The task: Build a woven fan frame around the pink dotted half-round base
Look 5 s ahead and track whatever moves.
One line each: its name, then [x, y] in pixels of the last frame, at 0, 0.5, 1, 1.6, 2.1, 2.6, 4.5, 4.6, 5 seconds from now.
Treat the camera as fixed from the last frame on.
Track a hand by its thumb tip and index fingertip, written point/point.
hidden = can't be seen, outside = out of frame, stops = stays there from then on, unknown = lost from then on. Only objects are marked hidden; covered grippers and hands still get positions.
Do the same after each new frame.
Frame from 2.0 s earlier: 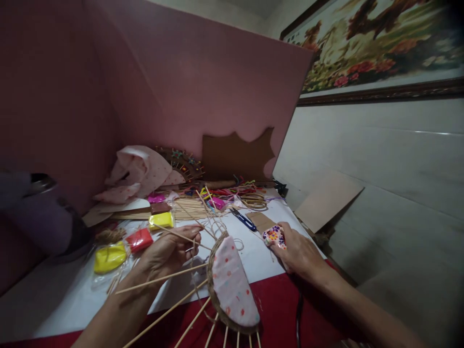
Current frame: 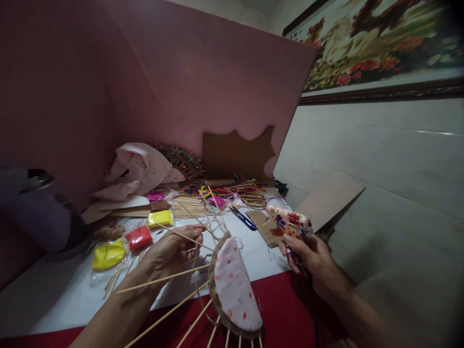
pink dotted half-round fan frame with sticks and twine: [234, 285] [234, 289] [233, 287] [233, 285] [235, 270] [229, 258] [246, 207] [249, 207] [242, 215]
floral-patterned hot glue gun: [290, 223] [240, 226] [242, 221] [256, 240] [258, 228] [242, 218] [281, 212] [281, 214] [272, 227]
left hand: [199, 237]/[201, 227] [203, 233]/[204, 228] [203, 232]/[204, 228] [204, 232]/[203, 227] [209, 239]/[210, 229] [214, 237]/[215, 233] [213, 237]/[199, 241] [213, 234]/[204, 237] [216, 230]/[209, 215]
right hand: [284, 234]/[281, 241] [241, 231]/[240, 256] [244, 226]/[240, 246] [240, 264]/[242, 250] [240, 248]/[245, 239] [229, 236]/[234, 228] [257, 209]/[266, 214] [259, 209]/[267, 214] [253, 219]/[260, 222]

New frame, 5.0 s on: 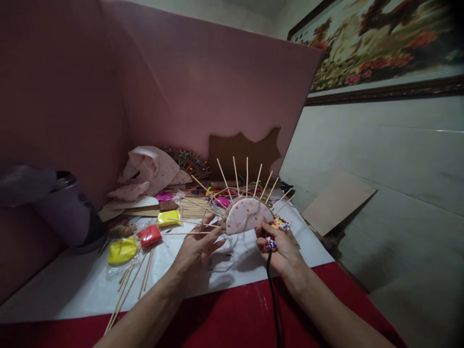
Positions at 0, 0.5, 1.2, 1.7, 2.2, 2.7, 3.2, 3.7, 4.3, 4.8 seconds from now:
pink dotted half-round fan frame with sticks and twine: [248, 216] [232, 217] [228, 218] [228, 224] [227, 227] stops
floral-patterned hot glue gun: [278, 228] [307, 232] [235, 215] [238, 218] [242, 221] stops
right hand: [259, 220]/[266, 222] [290, 217]/[292, 224] [227, 234]/[225, 231] unknown

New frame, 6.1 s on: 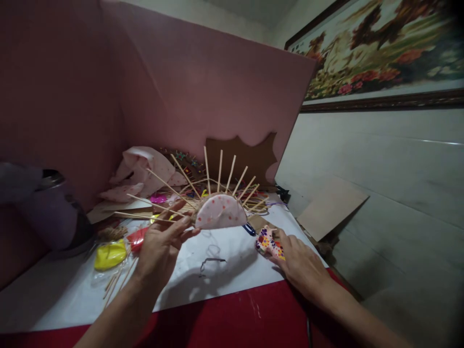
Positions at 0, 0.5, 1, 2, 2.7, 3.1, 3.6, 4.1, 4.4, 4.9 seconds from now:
pink dotted half-round fan frame with sticks and twine: [220, 213] [229, 242] [234, 244] [235, 247] [230, 244] [230, 244] [224, 219] [255, 199] [265, 190] [265, 195]
floral-patterned hot glue gun: [270, 244] [279, 246] stops
left hand: [191, 218]/[183, 202] [209, 232]/[206, 216] [210, 231]/[207, 219] [212, 233]/[209, 219] [209, 232]/[206, 218] [209, 230]/[205, 216] [197, 225]/[192, 208] [204, 231]/[210, 224] stops
right hand: [274, 252]/[277, 236] [216, 207]/[209, 202] [214, 202]/[212, 206] [215, 207]/[213, 211] [218, 221]/[205, 213] [219, 218]/[205, 211] [227, 233]/[225, 208] [251, 204]/[252, 184] [260, 196]/[262, 183] [260, 197]/[262, 200]

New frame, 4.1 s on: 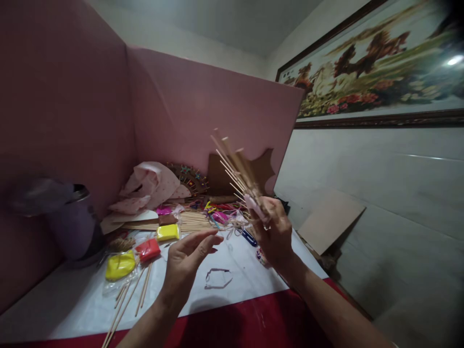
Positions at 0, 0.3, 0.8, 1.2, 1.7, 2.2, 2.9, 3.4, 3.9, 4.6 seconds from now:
pink dotted half-round fan frame with sticks and twine: [257, 209] [266, 201] [265, 206] [251, 222] [240, 245] [235, 252] [229, 255] [223, 263] [220, 266] [219, 267]
left hand: [214, 237]/[217, 232] [212, 237]/[216, 234] [215, 238]/[218, 235] [217, 239]/[219, 236] [224, 227]/[231, 220] [236, 209]/[239, 206] [229, 209]/[231, 208] [218, 216]/[221, 214] [217, 219]/[220, 218] [218, 218]/[221, 219]
right hand: [254, 213]/[254, 196] [261, 206]/[263, 195] [262, 207]/[263, 210] [252, 221]/[253, 221] [243, 242]/[240, 238] [237, 251]/[228, 246] [237, 247]/[228, 244] [230, 253]/[224, 247] [228, 261]/[222, 252] [230, 263]/[221, 254]

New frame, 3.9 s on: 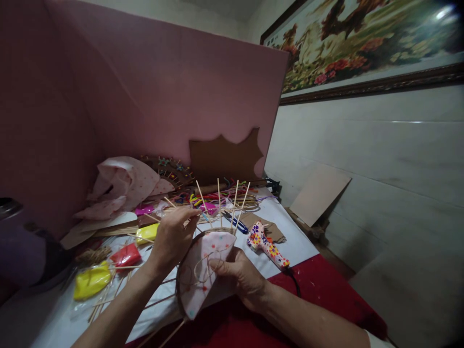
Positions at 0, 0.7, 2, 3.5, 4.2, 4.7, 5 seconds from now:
floral-patterned hot glue gun: [263, 242] [263, 242] [264, 236] [224, 219] stops
left hand: [198, 216]/[202, 214] [198, 215]/[202, 215] [197, 217]/[200, 219] [199, 220]/[201, 224] stops
right hand: [210, 263]/[205, 252] [211, 267]/[203, 256] [265, 238]/[263, 230] [221, 230]/[226, 254] stops

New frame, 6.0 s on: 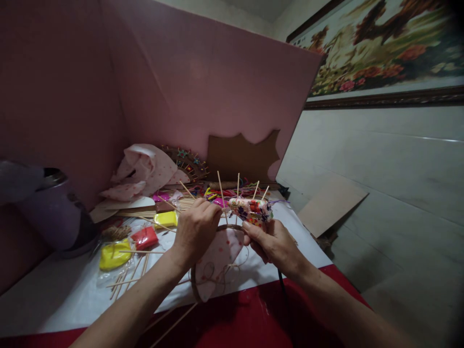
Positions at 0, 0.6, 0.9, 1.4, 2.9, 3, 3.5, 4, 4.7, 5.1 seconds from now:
floral-patterned hot glue gun: [253, 211] [256, 208] [277, 200] [280, 219] [275, 230] stops
left hand: [220, 210]/[220, 215] [220, 210]/[219, 215] [220, 210]/[220, 215] [219, 209]/[219, 214] [221, 208]/[221, 213] [221, 208]/[221, 212] [219, 207]/[222, 206] [219, 211]/[228, 208] [216, 211]/[227, 207] [218, 209]/[224, 196]
right hand: [243, 222]/[246, 247] [245, 219]/[246, 243] [265, 210]/[260, 228] [279, 229]/[281, 229] [232, 218]/[226, 207] stops

